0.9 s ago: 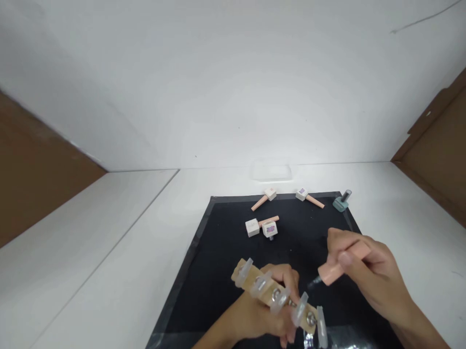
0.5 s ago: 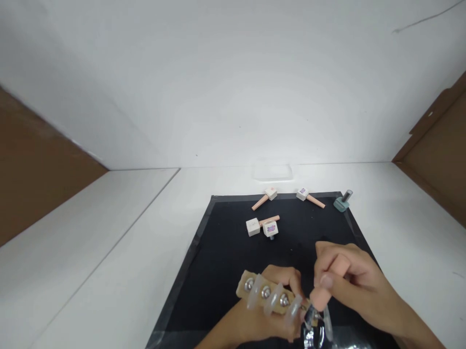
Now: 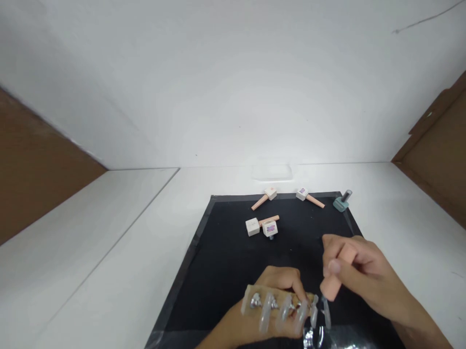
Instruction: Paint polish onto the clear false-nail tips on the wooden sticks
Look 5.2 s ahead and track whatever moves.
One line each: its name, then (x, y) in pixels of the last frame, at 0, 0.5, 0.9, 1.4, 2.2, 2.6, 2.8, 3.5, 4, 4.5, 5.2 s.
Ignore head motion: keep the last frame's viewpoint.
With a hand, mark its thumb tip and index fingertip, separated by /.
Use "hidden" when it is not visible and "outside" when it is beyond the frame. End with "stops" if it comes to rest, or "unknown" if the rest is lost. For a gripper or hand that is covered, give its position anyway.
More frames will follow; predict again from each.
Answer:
wooden stick with clear false-nail tips: (285, 303) (283, 308) (272, 284) (267, 284) (262, 284) (248, 256) (250, 257) (233, 243) (254, 265) (256, 266) (258, 270)
peach-handled nail polish brush: (338, 273) (331, 263) (329, 277) (337, 269) (326, 252) (307, 241) (306, 243) (336, 222) (323, 258) (323, 268) (327, 264)
left hand: (310, 322)/(299, 314) (307, 326)/(299, 320) (296, 306)/(281, 289) (282, 300)/(274, 292) (277, 300)/(272, 293) (268, 260)/(266, 258) (279, 272)/(270, 261) (268, 245)/(259, 251) (296, 289)/(283, 280) (301, 300)/(283, 286) (300, 311)/(284, 291)
right hand: (317, 260)/(340, 293) (315, 247)/(335, 282) (330, 289)/(313, 290) (337, 266)/(321, 276) (325, 248)/(312, 260) (293, 274)/(296, 243) (285, 278)/(295, 252) (330, 214)/(327, 215) (321, 249)/(314, 258) (311, 261)/(313, 275) (310, 263)/(318, 286)

